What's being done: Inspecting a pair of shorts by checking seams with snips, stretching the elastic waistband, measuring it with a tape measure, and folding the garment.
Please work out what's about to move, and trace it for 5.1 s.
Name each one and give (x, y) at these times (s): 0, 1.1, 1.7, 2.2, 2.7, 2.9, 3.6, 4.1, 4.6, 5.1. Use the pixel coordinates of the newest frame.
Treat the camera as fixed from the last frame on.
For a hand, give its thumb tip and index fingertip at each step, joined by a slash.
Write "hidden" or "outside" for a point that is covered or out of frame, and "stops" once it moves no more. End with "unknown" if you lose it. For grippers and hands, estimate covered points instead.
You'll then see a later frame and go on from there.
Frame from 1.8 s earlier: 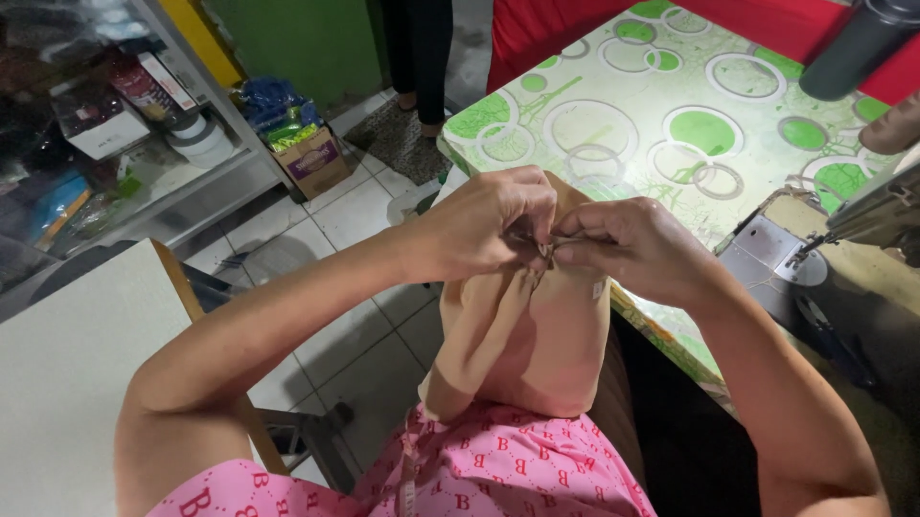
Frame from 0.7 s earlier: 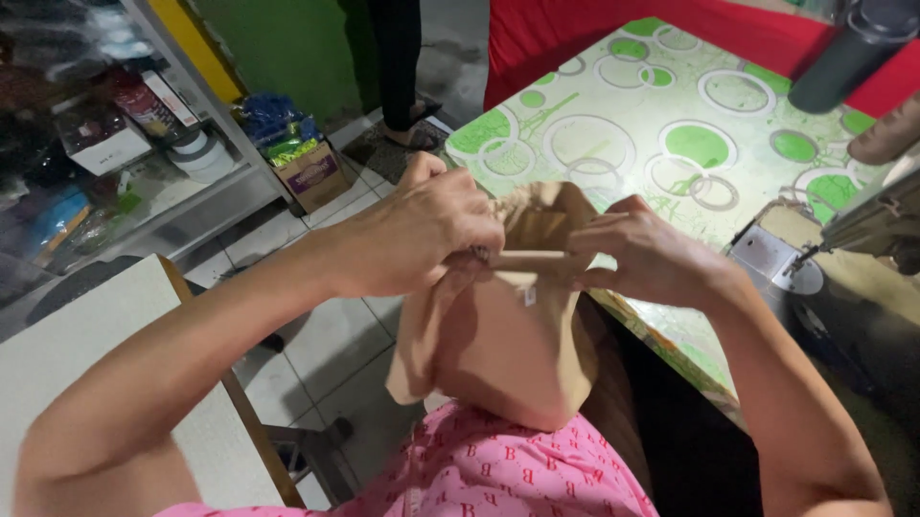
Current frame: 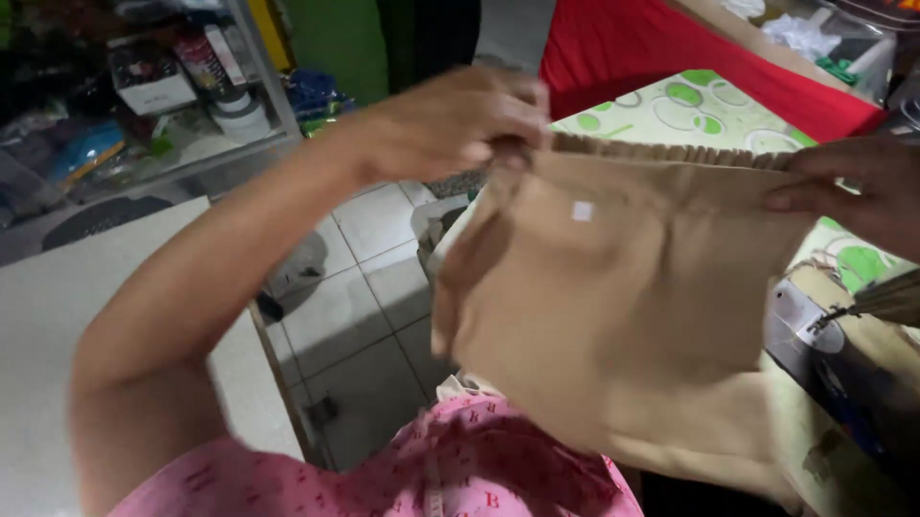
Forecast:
beige shorts: (611, 287) (627, 276) (612, 270) (612, 267) (619, 262) (625, 263) (627, 267) (635, 265) (645, 278) (658, 287)
left hand: (514, 166)/(509, 176) (608, 151)/(610, 160) (589, 159)/(616, 165) (607, 150)/(605, 148) (593, 155)/(593, 146) (578, 192)/(561, 182) (574, 201)/(566, 189) (613, 181)/(600, 166) (644, 191)/(630, 178) (643, 197)/(640, 189)
right hand: (775, 200)/(776, 187) (692, 206)/(696, 183) (608, 173)/(620, 142) (605, 159)/(611, 139) (626, 160)/(631, 149) (655, 152)/(659, 144) (656, 160)/(658, 153) (655, 167)/(656, 157) (660, 191)/(670, 160) (658, 194)/(668, 169)

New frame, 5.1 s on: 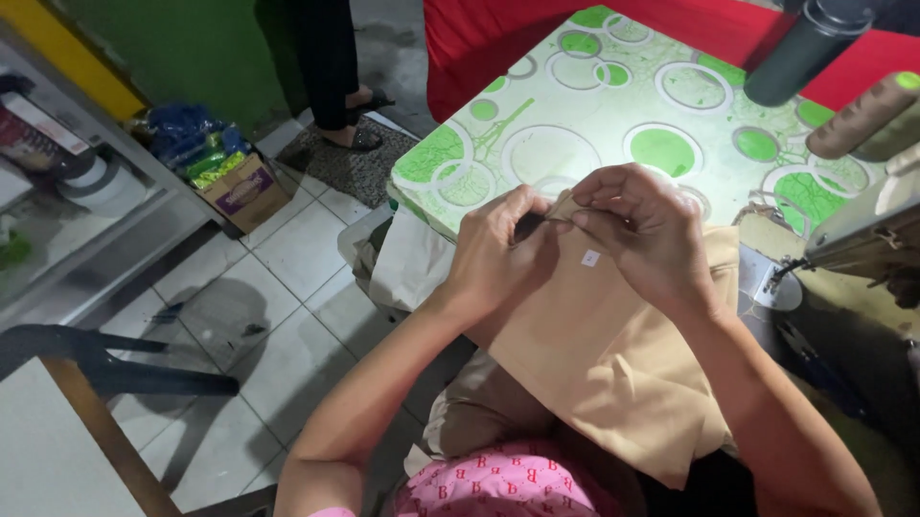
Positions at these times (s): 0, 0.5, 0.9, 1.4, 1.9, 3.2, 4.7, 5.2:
beige shorts: (604, 337) (567, 304) (575, 307) (546, 303) (635, 386) (637, 381) (628, 362) (629, 368)
left hand: (558, 227)/(552, 218) (483, 196)/(492, 184) (453, 182)/(440, 183) (453, 133)/(453, 130) (490, 217)/(475, 208) (650, 298)/(682, 279) (673, 273)/(685, 264) (672, 277)/(670, 244)
right hand: (574, 219)/(577, 189) (674, 280)/(676, 260) (689, 296)/(691, 240) (673, 285)/(656, 261) (800, 290)/(819, 228) (689, 269)/(705, 228) (697, 279)/(692, 252) (684, 284)/(685, 258)

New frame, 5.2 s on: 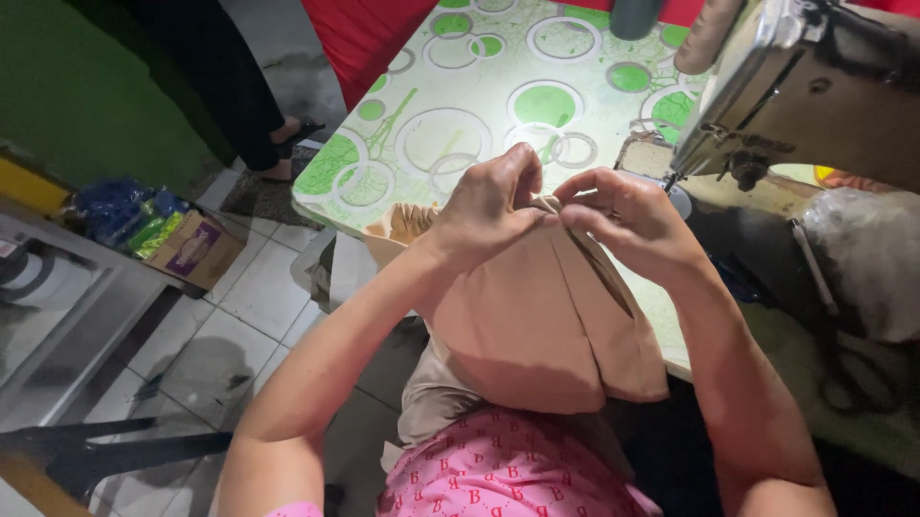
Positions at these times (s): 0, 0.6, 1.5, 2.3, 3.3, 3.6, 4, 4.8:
beige shorts: (532, 313) (524, 314) (511, 313) (507, 310) (448, 255) (423, 105) (472, 175) (467, 176)
left hand: (550, 220)/(535, 189) (364, 212)/(368, 207) (408, 237)/(404, 233) (400, 228)/(411, 224) (280, 139)/(302, 121) (265, 48)/(237, 46) (428, 280)/(430, 275) (397, 279)/(405, 259)
right hand: (559, 223)/(555, 199) (565, 230)/(565, 197) (570, 231)/(566, 192) (568, 236)/(564, 216) (563, 123)/(552, 90) outside (578, 257)/(569, 253) (571, 259)/(569, 256)

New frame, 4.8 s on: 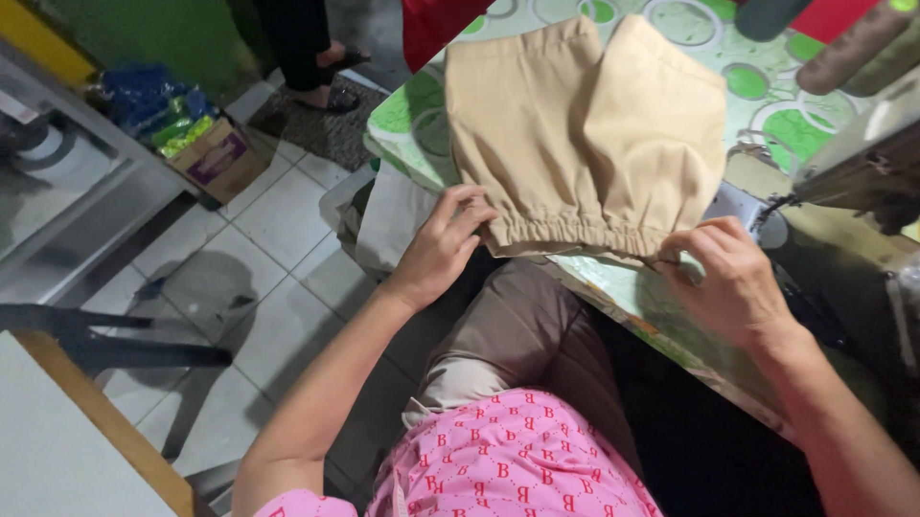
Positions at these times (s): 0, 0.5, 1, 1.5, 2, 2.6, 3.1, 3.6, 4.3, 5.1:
beige shorts: (582, 144) (575, 143) (583, 143) (585, 141) (584, 136) (583, 130) (593, 132) (592, 130) (596, 126) (596, 135)
left hand: (475, 238)/(495, 219) (475, 222)/(492, 221) (485, 226)/(497, 221) (485, 229)/(498, 224) (486, 230)/(504, 218) (495, 223)/(508, 216) (496, 223)/(515, 215) (522, 228)/(522, 206) (519, 222)/(524, 209) (513, 235)/(525, 212)
right hand: (667, 256)/(667, 253) (660, 249)/(657, 249) (670, 253)/(666, 247) (676, 253)/(680, 251) (686, 247)/(686, 237) (693, 231)/(674, 216) (702, 245)/(675, 218) (680, 242)/(679, 218) (681, 238)/(683, 220) (671, 247)/(677, 226)

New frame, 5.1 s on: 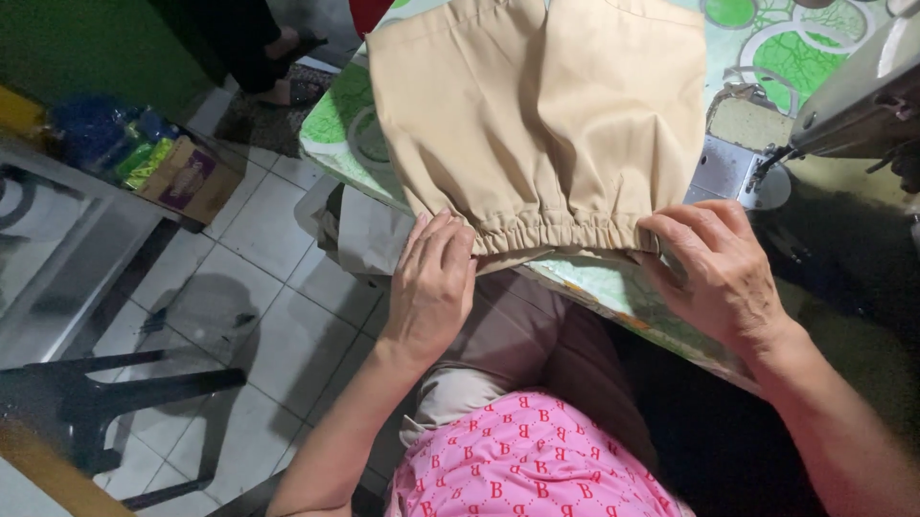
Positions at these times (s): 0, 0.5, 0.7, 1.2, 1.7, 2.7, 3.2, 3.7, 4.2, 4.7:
beige shorts: (539, 129) (536, 124) (537, 119) (546, 163) (539, 173) (537, 213) (551, 204) (538, 262) (609, 285) (519, 354)
left hand: (466, 255)/(472, 230) (498, 239)/(502, 233) (497, 225)/(494, 226) (501, 238)/(490, 238) (494, 253)/(474, 240) (479, 251)/(485, 221) (499, 258)/(501, 232) (412, 254)/(395, 210) (389, 210)/(331, 145) (288, 252)/(285, 213)
right hand: (644, 245)/(646, 222) (628, 241)/(623, 230) (624, 227)/(620, 228) (528, 260)/(521, 258) (532, 254)/(503, 241) (511, 229)/(504, 200) (529, 256)/(520, 210) (562, 140)/(541, 106) (806, 90)/outside (796, 312)/(848, 277)

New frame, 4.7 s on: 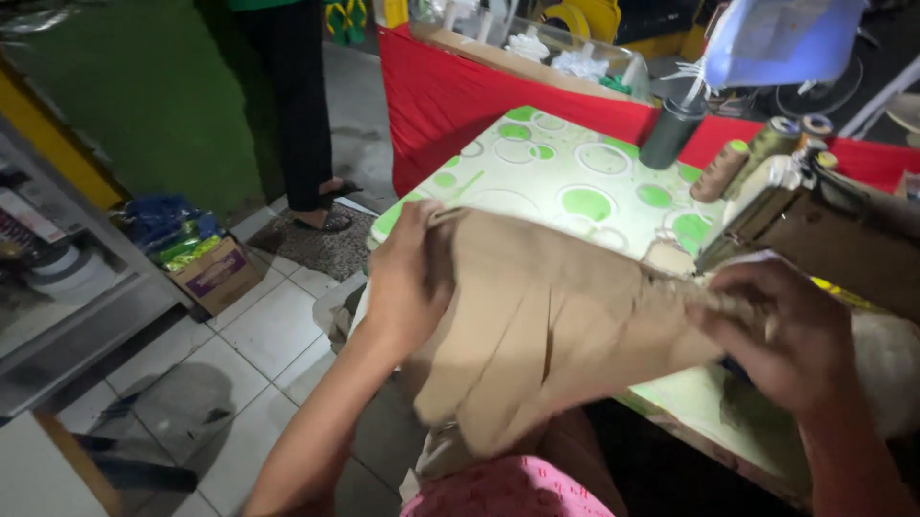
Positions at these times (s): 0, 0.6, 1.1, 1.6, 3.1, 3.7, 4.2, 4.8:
beige shorts: (546, 316) (563, 402) (584, 386) (594, 370) (593, 390) (563, 362) (565, 367) (579, 386)
pink tape measure: hidden hidden outside outside (768, 358) (556, 289) (591, 303) (630, 398)
left hand: (445, 229)/(447, 212) (513, 292)/(514, 286) (521, 292)/(518, 279) (543, 288)/(536, 288) (542, 315)/(529, 294) (542, 319)/(527, 305) (539, 314)/(526, 307) (537, 310)/(527, 287)
right hand: (697, 312)/(716, 289) (656, 355)/(661, 339) (669, 357)/(672, 338) (676, 348)/(674, 339) (764, 322)/(767, 316) (587, 291)/(568, 272) (637, 297)/(628, 285) (511, 280)/(512, 278)

